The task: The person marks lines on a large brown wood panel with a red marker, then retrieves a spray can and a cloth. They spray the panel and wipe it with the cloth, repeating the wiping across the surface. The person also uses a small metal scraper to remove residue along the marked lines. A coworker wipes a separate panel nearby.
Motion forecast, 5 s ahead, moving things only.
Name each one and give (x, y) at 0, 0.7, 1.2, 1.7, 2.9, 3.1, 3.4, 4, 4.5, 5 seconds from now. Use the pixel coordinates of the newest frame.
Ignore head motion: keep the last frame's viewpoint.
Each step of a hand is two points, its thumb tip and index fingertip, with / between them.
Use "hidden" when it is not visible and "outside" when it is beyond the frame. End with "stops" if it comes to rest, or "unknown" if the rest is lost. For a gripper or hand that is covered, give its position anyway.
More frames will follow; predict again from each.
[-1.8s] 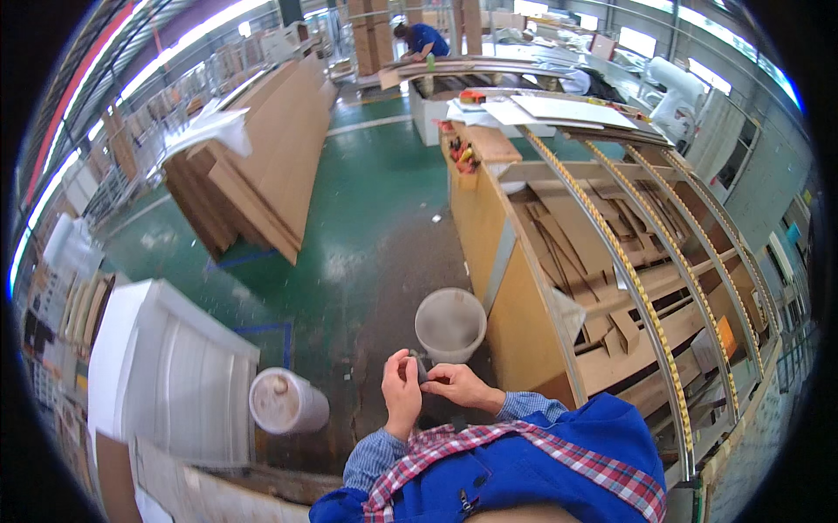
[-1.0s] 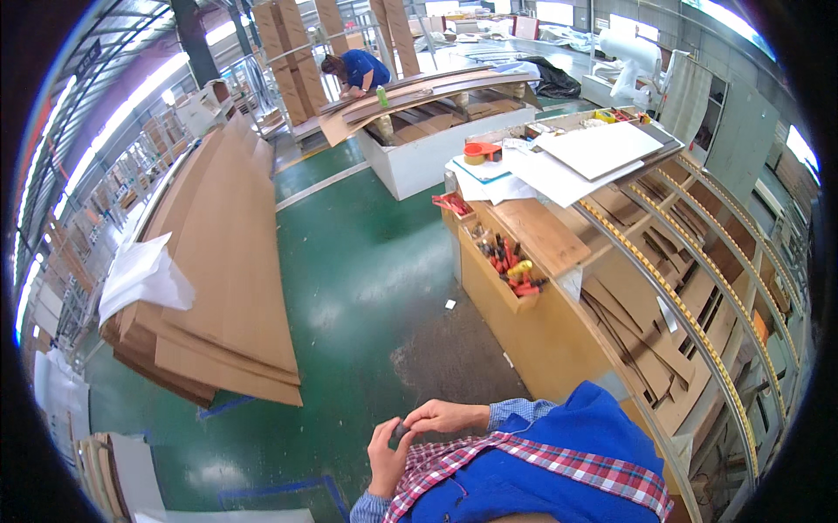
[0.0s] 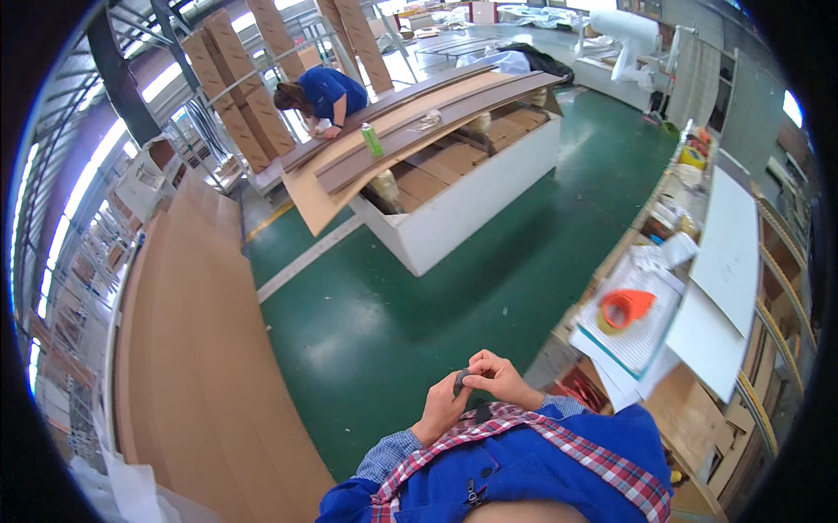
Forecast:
green spray can: (372, 140) (372, 140) (372, 140) (374, 136) (414, 138) (414, 140) (415, 140) (413, 141) (406, 146) (396, 132)
small gray abrasive pad: (460, 380) (341, 236) (352, 198) (360, 169) hidden hidden hidden hidden hidden hidden
left hand: (473, 383)/(471, 373) (348, 233)/(355, 241) (366, 188)/(371, 198) (370, 163)/(366, 165) (370, 156)/(368, 154) stops
right hand: (467, 382)/(468, 378) (383, 202)/(385, 191) (374, 142)/(380, 120) (375, 136)/(384, 122) (410, 140)/(411, 130) (410, 141)/(411, 132) (412, 141)/(414, 133) (409, 143)/(411, 134) (402, 148)/(402, 140) (394, 136)/(394, 125)

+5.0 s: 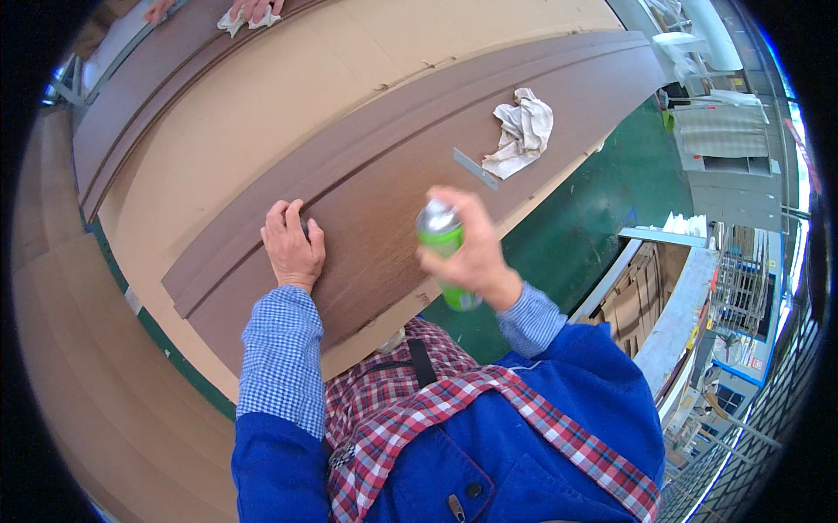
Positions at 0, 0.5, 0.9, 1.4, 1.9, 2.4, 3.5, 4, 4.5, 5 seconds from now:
green spray can: (448, 255) (359, 57) (348, 61) stops
small gray abrasive pad: hidden hidden hidden hidden (351, 261) (385, 247) hidden (414, 221) (413, 210) (355, 280)
left hand: (310, 222)/(299, 202) (306, 229)/(299, 206) (302, 230)/(296, 208) (294, 225)/(289, 205) (347, 266)/(347, 239) (311, 192)/(288, 154) (313, 194)/(287, 160) (311, 194)/(287, 160) (308, 191)/(281, 160) (321, 193)/(297, 163)
right hand: (429, 246)/(438, 193) (334, 61)/(384, 5) (391, 101)/(435, 62) (406, 233)/(405, 225) (362, 277)/(360, 256) (394, 257)/(395, 247) (427, 235)/(423, 210) (436, 225)/(434, 202) (410, 242)/(407, 216) (375, 285)/(373, 264)

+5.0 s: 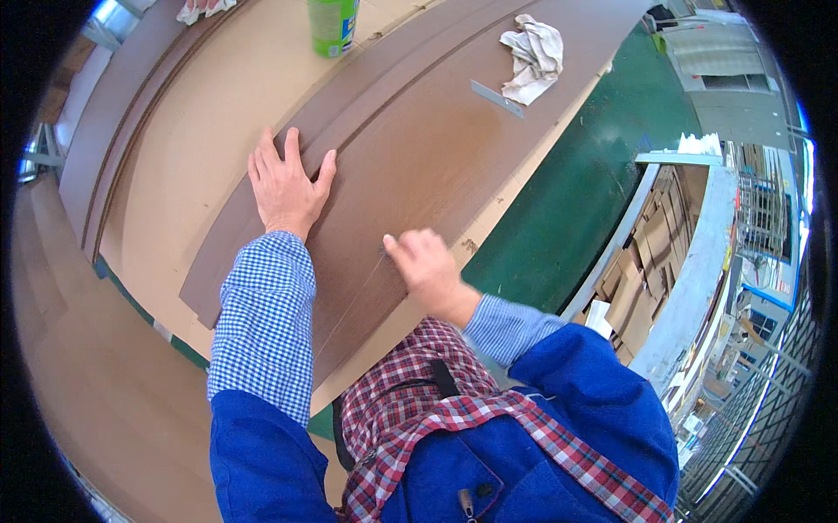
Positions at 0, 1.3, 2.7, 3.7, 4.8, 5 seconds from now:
small gray abrasive pad: (385, 250) hidden hidden hidden (507, 138) hidden
left hand: (326, 161)/(291, 135) (338, 202)/(315, 182) (338, 201)/(315, 181) (334, 205)/(311, 186) (321, 216)/(299, 195) (323, 212)/(298, 191)
right hand: (409, 250)/(402, 227) (451, 233)/(450, 208) (429, 277)/(417, 263) (436, 250)/(424, 229) (508, 153)/(502, 140) (422, 261)/(411, 247)

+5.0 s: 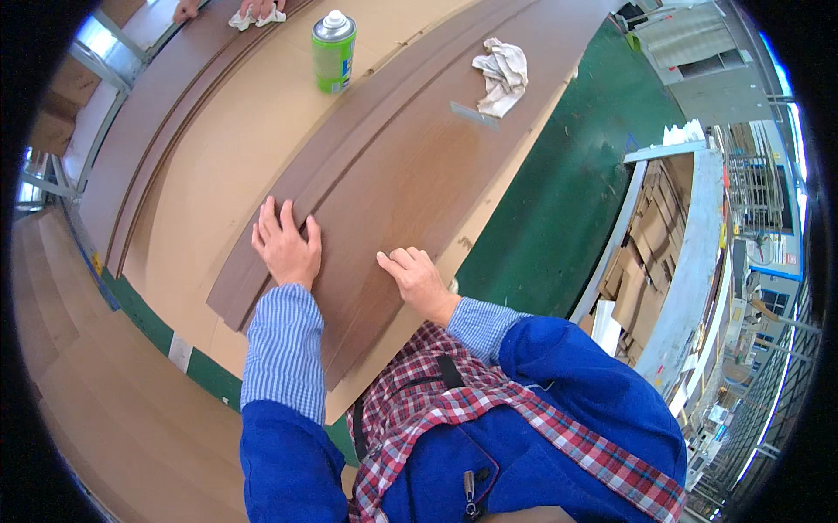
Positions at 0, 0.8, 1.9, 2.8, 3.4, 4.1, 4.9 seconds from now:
left hand: (308, 221)/(286, 203) (285, 291)/(261, 270) unknown
right hand: (401, 261)/(389, 248) (380, 333)/(372, 315) (369, 349)/(357, 329) (377, 296)/(382, 297) (374, 303)/(377, 305) (347, 352)/(350, 351) (340, 356)/(342, 356)

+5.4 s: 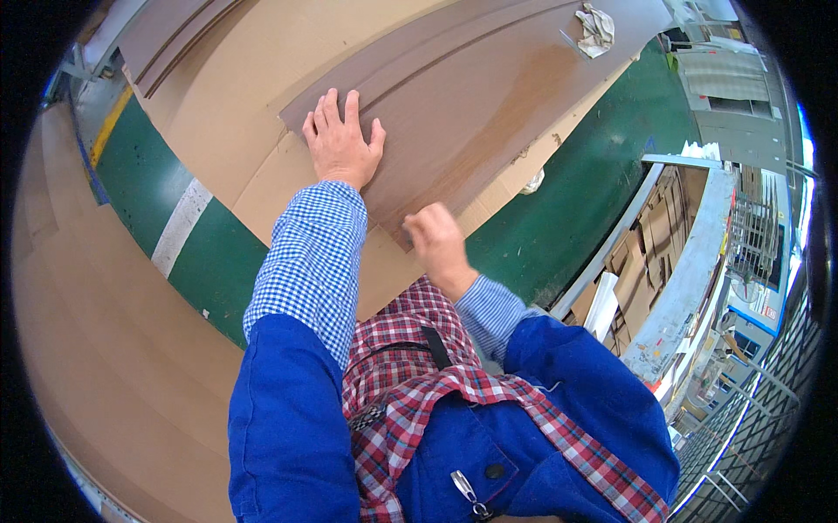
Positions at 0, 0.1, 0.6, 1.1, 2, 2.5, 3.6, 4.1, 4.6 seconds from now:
small gray abrasive pad: (407, 237) (404, 238) hidden hidden (447, 196) hidden (532, 127) hidden hidden
flat metal scraper blade: (572, 43) (572, 43) (572, 43) (572, 43) (572, 43) (572, 43) (572, 43) (572, 43) (539, 38)
right hand: (415, 219)/(421, 217) (414, 217)/(420, 216) (438, 194)/(443, 195) (440, 200)/(444, 201) (455, 183)/(458, 183) (394, 211)/(397, 211) (534, 116)/(532, 116) (542, 83)/(540, 72) (527, 44)/(531, 33)

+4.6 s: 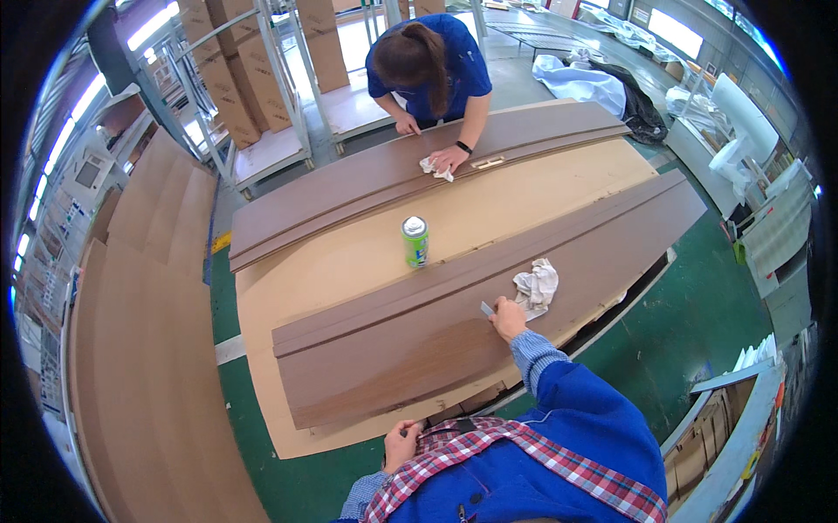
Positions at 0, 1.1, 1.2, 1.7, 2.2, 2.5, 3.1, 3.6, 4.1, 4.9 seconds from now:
small gray abrasive pad: hidden (391, 421) (376, 434) (374, 442) hidden hidden hidden hidden hidden hidden
crumpled white cloth: (536, 286) (527, 293) (525, 294) (393, 366) (516, 309) (366, 375) (462, 318) (495, 321) (312, 378) (610, 294)
flat metal scraper blade: (491, 314) (384, 395) (365, 410) (378, 419) (357, 486) (365, 491) (348, 469) (367, 494) (347, 482) (375, 460)
left hand: (416, 425)/(415, 424) (386, 403)/(393, 414) (369, 415)/(377, 425) (380, 428)/(387, 436) (364, 486)/(376, 493) (369, 492)/(382, 497) (355, 471)/(366, 478) (377, 491)/(389, 495) (356, 482)/(369, 485) (376, 458)/(383, 465)
right hand: (490, 317)/(497, 306) (524, 281)/(542, 263) (518, 292)/(535, 271) (403, 367)/(393, 346) (507, 316)/(518, 286) (370, 395)/(355, 363) (465, 327)/(463, 301) (486, 332)/(493, 295) (319, 408)/(304, 377) (619, 284)/(615, 281)

